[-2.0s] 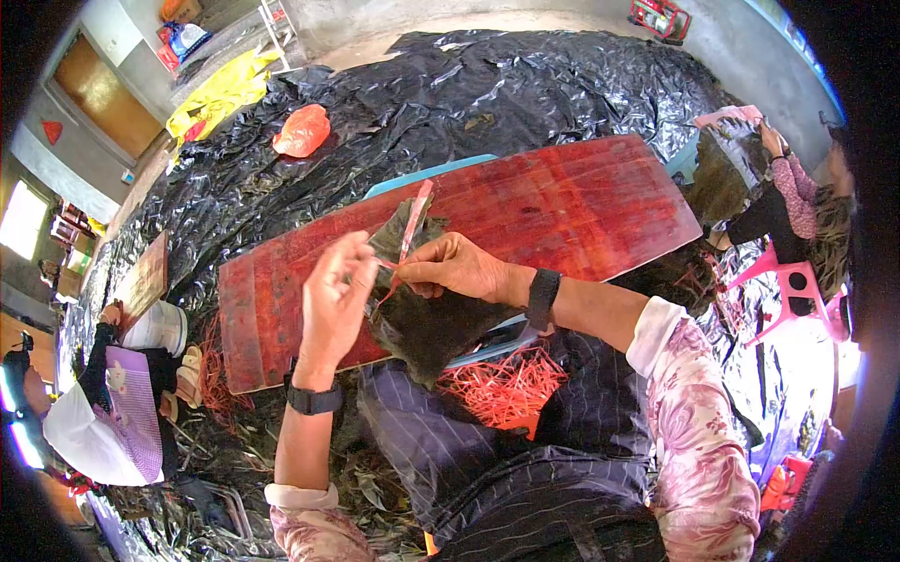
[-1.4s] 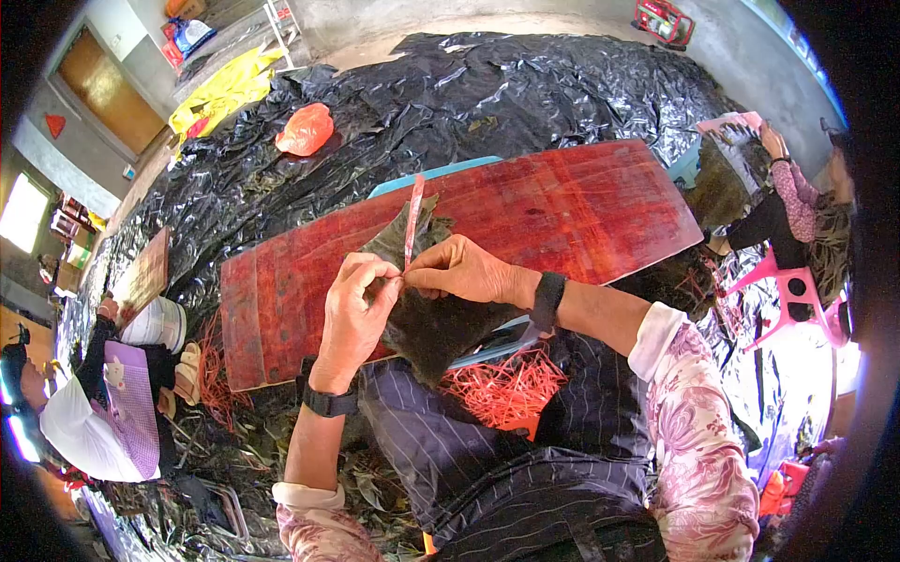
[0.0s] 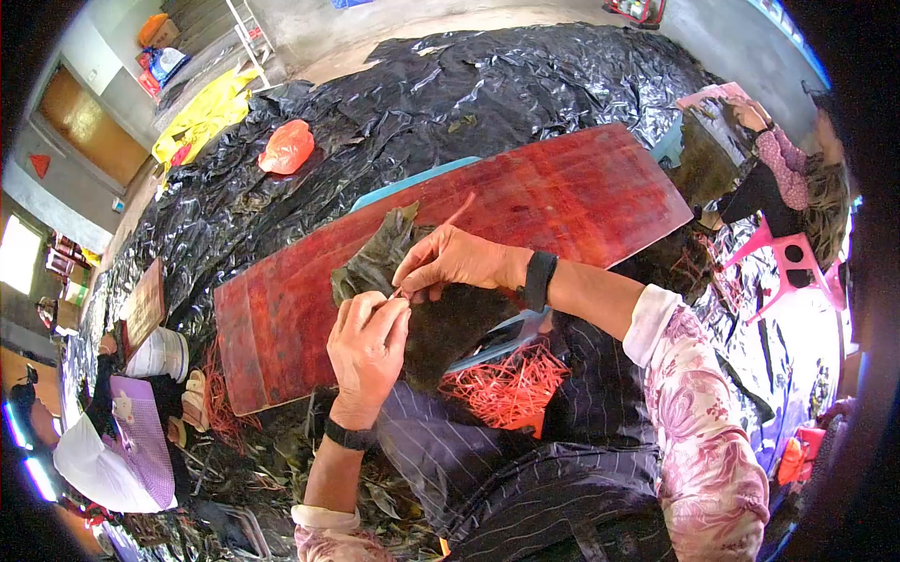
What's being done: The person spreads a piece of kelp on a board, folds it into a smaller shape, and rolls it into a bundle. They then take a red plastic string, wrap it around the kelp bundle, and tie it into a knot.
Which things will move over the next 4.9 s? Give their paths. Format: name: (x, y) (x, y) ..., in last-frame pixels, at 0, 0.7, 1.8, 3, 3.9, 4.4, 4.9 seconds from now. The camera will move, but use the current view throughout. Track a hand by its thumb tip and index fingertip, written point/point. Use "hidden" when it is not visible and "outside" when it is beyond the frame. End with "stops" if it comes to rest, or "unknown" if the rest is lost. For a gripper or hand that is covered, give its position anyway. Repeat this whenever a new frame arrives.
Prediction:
left hand: (401, 311)/(398, 303) (390, 303)/(384, 301) (375, 291)/(372, 288) (380, 291)/(380, 284) (396, 295)/(383, 275) (388, 285)/(387, 270) (392, 288)/(397, 289)
right hand: (404, 285)/(395, 286) (421, 297)/(416, 288) (434, 297)/(433, 285) (395, 284)/(395, 291) (405, 294)/(400, 291) (403, 285)/(402, 274) (410, 296)/(403, 284)

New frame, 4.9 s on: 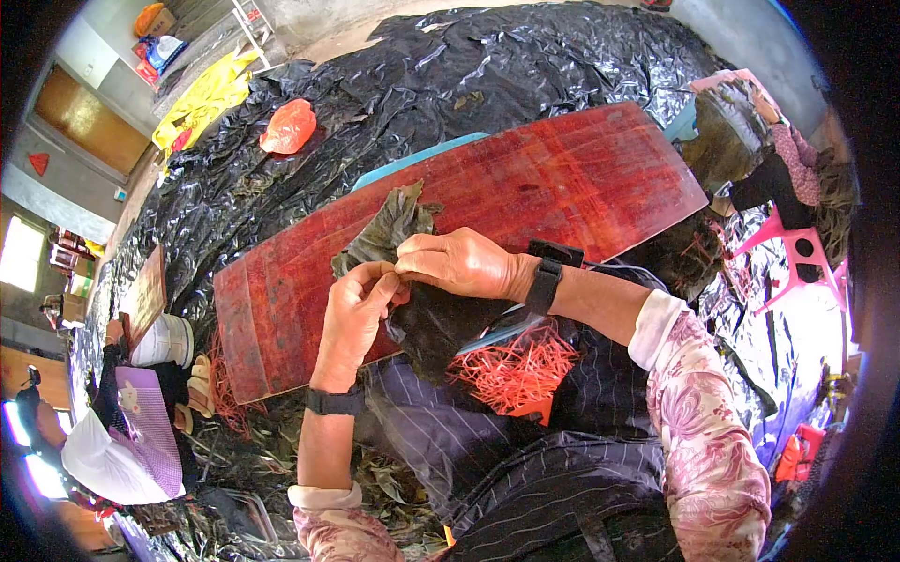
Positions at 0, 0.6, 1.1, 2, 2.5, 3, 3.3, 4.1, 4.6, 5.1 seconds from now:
red plastic string: (398, 274) (401, 272) (404, 268) (408, 273) (411, 281) (409, 284) (409, 275) (415, 263) stops
left hand: (395, 273)/(400, 273) (388, 265)/(398, 272) (393, 269)/(400, 271) (401, 269)/(405, 270) (398, 274)/(402, 273) (400, 276)/(402, 275) (391, 270)/(395, 273) (399, 283)/(393, 251) (438, 279)/(395, 229) (436, 296)/(386, 242)
right hand: (415, 281)/(406, 268) (416, 279)/(431, 271) (416, 275)/(416, 263) (419, 278)/(417, 272) (417, 274)/(413, 269) (417, 279)/(417, 272) (424, 274)/(426, 267) (524, 275)/(517, 239) (605, 324)/(608, 296) (438, 286)/(428, 217)

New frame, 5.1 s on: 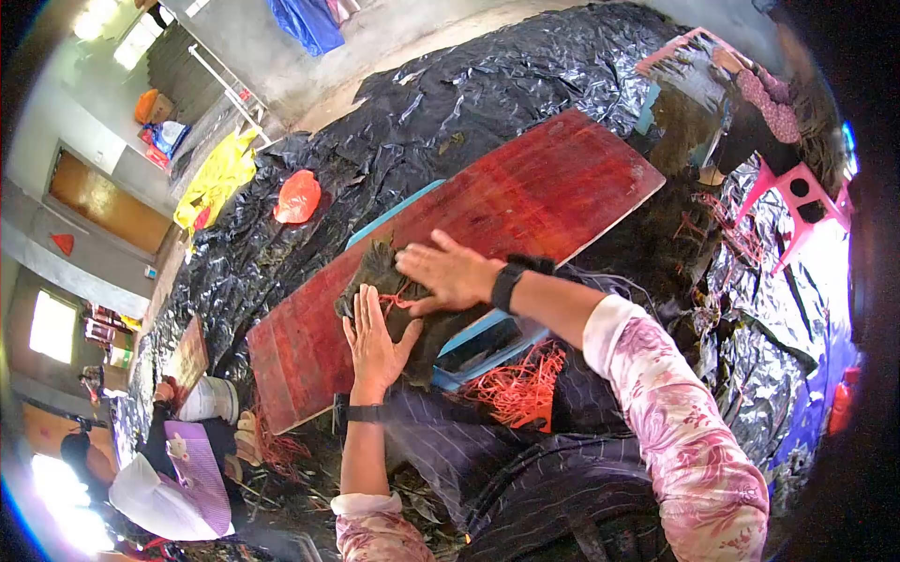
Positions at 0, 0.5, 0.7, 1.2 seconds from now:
left hand: (416, 324)/(369, 287) (418, 321)/(368, 288) (416, 320)/(361, 290) (460, 348)/(428, 303)
right hand: (412, 315)/(401, 262) (432, 345)/(411, 285) (481, 316)/(472, 252) (561, 337)/(566, 289)

